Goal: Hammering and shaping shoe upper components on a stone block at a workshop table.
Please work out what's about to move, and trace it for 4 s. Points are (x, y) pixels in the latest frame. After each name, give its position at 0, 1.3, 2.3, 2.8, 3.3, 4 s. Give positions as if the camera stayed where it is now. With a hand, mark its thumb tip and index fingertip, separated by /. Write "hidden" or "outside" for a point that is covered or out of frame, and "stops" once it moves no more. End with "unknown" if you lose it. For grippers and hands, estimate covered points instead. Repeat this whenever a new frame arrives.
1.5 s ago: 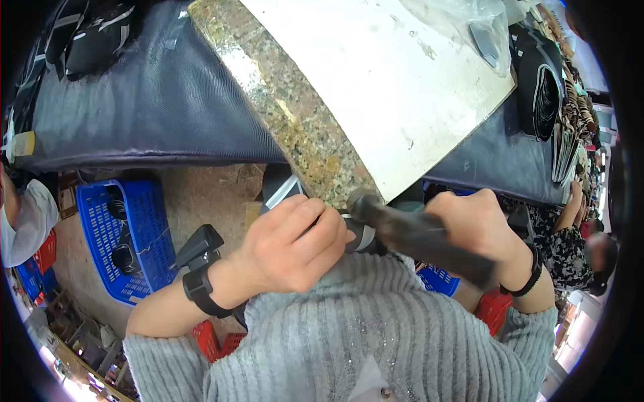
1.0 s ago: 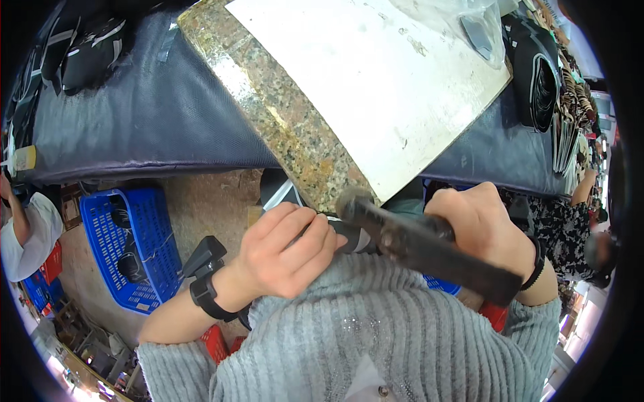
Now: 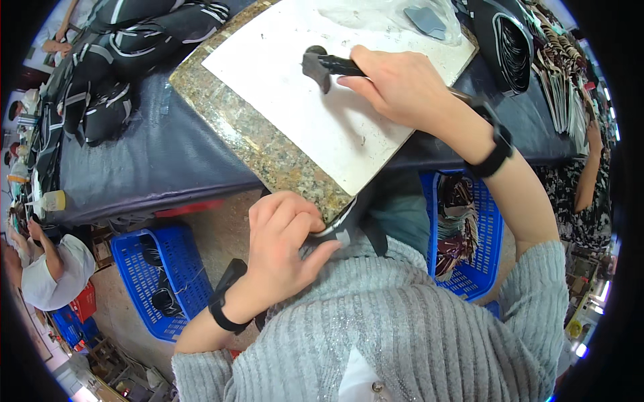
wooden-handled cobbler's hammer: (352, 68) hidden outside stops
black shoe upper with gray stripes: (337, 229) (339, 114) (402, 95) (383, 31) (391, 74) (405, 26)
left hand: (331, 247)/(318, 228) (280, 27)/(278, 22) (360, 14)/(365, 25) outside (367, 14)/(369, 16) outside
right hand: (344, 81)/(366, 67) (338, 38)/(318, 46) (412, 20)/(393, 10) outside (416, 11)/(409, 13) (476, 23)/outside

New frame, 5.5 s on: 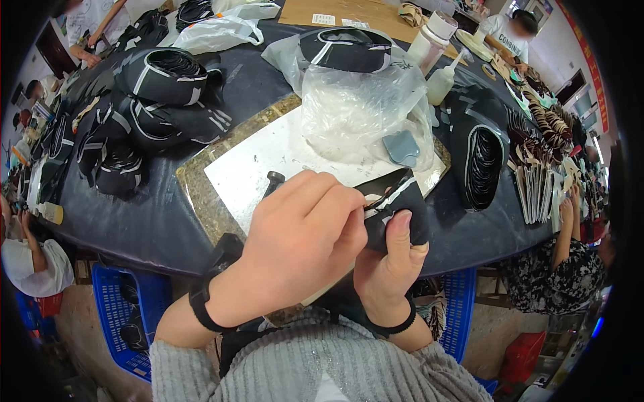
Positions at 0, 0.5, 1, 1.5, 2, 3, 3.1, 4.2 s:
black shoe upper with gray stripes: (390, 209) (384, 209) (383, 211) (240, 266) (233, 350) (282, 321) (283, 320) (289, 321)
left hand: (344, 214)/(355, 204) (337, 213)/(346, 206) (328, 211)/(340, 206) (156, 244)/(161, 229) (222, 350)/(212, 338) (275, 318)/(262, 297) (276, 319)/(263, 299) (280, 327)/(274, 306)
right hand: (408, 216)/(394, 192) (396, 210)/(387, 202) (394, 216)/(386, 208) (306, 358)/(303, 341) (242, 366)/(233, 322) (306, 300)/(298, 293) (306, 301)/(298, 294) (310, 305)/(290, 300)

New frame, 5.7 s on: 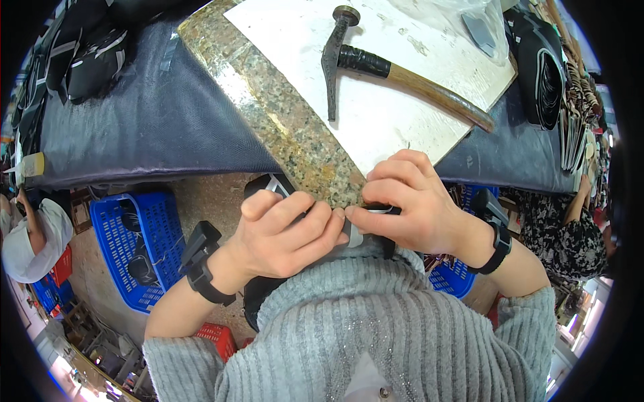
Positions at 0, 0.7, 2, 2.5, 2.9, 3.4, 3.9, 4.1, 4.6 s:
wooden-handled cobbler's hammer: (396, 73) (396, 73) (417, 217) (416, 218) (415, 215) (410, 207) (414, 210) (426, 207) (431, 212)
black shoe upper with gray stripes: (352, 237) (353, 233) (351, 236) (347, 234) (371, 237) (367, 235) (347, 234) stops
left hand: (336, 229)/(334, 219) (335, 235)/(339, 217) (339, 233)/(339, 218) (330, 228)/(327, 212) (320, 231)/(324, 224) (320, 229)/(320, 221) (317, 227)/(331, 207) (317, 239)/(332, 219) (325, 232)/(331, 223)
right hand: (375, 224)/(360, 217) (400, 199)/(380, 194) (420, 240)/(438, 218) (416, 236)/(439, 216) (411, 234)/(436, 214) (410, 231)/(434, 211) (413, 234)/(433, 214) (416, 233)/(439, 210) (415, 233)/(438, 207)

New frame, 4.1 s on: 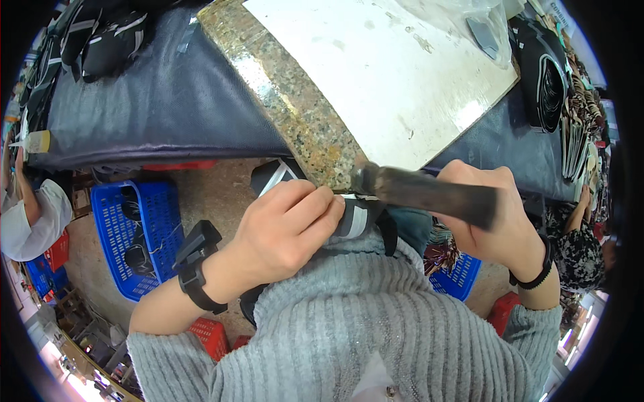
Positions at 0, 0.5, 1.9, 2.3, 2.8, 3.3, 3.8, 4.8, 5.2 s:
wooden-handled cobbler's hammer: (428, 194) (433, 199) (388, 14) stops
black shoe upper with gray stripes: (350, 216) (346, 216) (274, 130) (405, 156) (402, 120) (412, 120) (422, 128) (490, 135) (490, 133)
left hand: (319, 222)/(335, 201) (327, 216)/(334, 205) (419, 119)/(424, 52) (408, 118)/outside (375, 30)/(375, 42) (392, 29)/(401, 39) (408, 50)/(424, 51) (464, 91)/(464, 100) (477, 58)/(472, 89)
right hand: (418, 220)/(441, 197) (417, 219)/(440, 194) (408, 44)/(389, 18) (407, 32)/(386, 44) (439, 38)/(430, 46) (438, 40)/(428, 42) (466, 59)/(455, 60) (505, 87)/(498, 86) (506, 79)/(496, 88)

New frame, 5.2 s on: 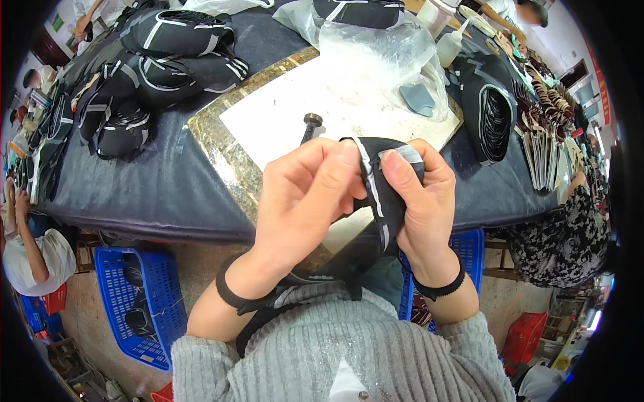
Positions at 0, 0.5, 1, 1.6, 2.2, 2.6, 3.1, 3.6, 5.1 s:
black shoe upper with gray stripes: (377, 201) (352, 226) (349, 228) (349, 231) (358, 231) (369, 223) (365, 228) (368, 221) (337, 259)
left hand: (352, 154)/(357, 174) (347, 175)/(358, 161) (344, 174)/(348, 169) (348, 163)/(346, 164) (354, 153)/(351, 161) (351, 156)/(352, 154) (348, 164)/(347, 174) (353, 147)/(355, 152) (329, 201)/(322, 205)
right hand: (390, 155)/(388, 162) (382, 157)/(360, 160) (363, 169)/(361, 169) (370, 165)/(368, 168) (367, 164)/(361, 162) (370, 159)/(366, 159) (372, 166)/(370, 167) (375, 156)/(371, 157) (353, 213)/(350, 213)

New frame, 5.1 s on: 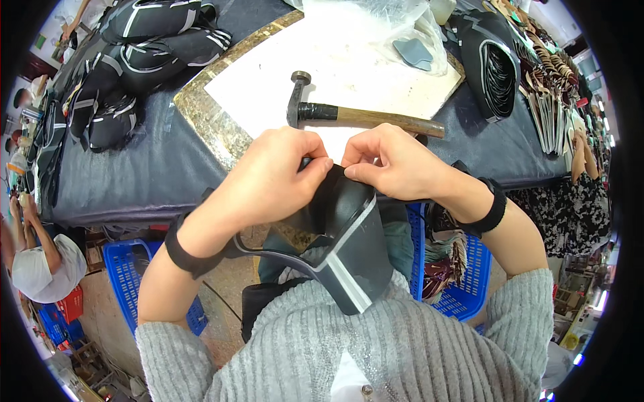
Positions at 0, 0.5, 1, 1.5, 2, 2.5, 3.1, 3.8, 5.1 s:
black shoe upper with gray stripes: (337, 226) (324, 223) (328, 224) (317, 215) (355, 52) (420, 69) (380, 101) (419, 135) (408, 148)
left hand: (323, 162)/(317, 167) (321, 171)/(326, 175) (328, 163)/(327, 169) (313, 159)/(318, 160) (290, 4)/(304, 13) (369, 14)/(374, 22) (432, 54)/(432, 62) (352, 167)/(364, 152) (346, 177)/(353, 168)
right hand: (351, 174)/(348, 174) (357, 181)/(340, 179) (350, 170)/(338, 155) (336, 159)/(341, 161) (432, 9)/outside (498, 40)/(477, 30) (434, 108)/(441, 69) (420, 167)/(404, 141) (405, 174)/(388, 161)

